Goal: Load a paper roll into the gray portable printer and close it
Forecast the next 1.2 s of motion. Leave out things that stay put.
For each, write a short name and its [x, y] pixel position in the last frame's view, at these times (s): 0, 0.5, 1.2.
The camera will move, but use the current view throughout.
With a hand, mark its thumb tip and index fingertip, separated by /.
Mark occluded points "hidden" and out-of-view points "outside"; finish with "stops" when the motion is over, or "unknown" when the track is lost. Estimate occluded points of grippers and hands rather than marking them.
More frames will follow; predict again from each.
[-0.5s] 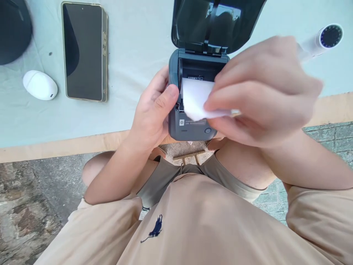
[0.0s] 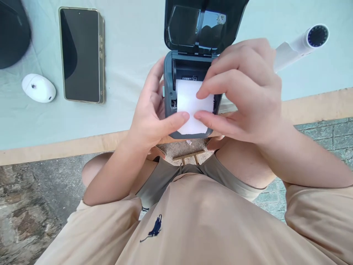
white paper roll: [194, 99] [197, 104] [197, 123]
left hand: [182, 119]/[176, 57] [182, 134]/[175, 63] [194, 123]/[189, 70]
right hand: [196, 111]/[199, 96] [246, 52]/[213, 22] [203, 102]/[188, 61]

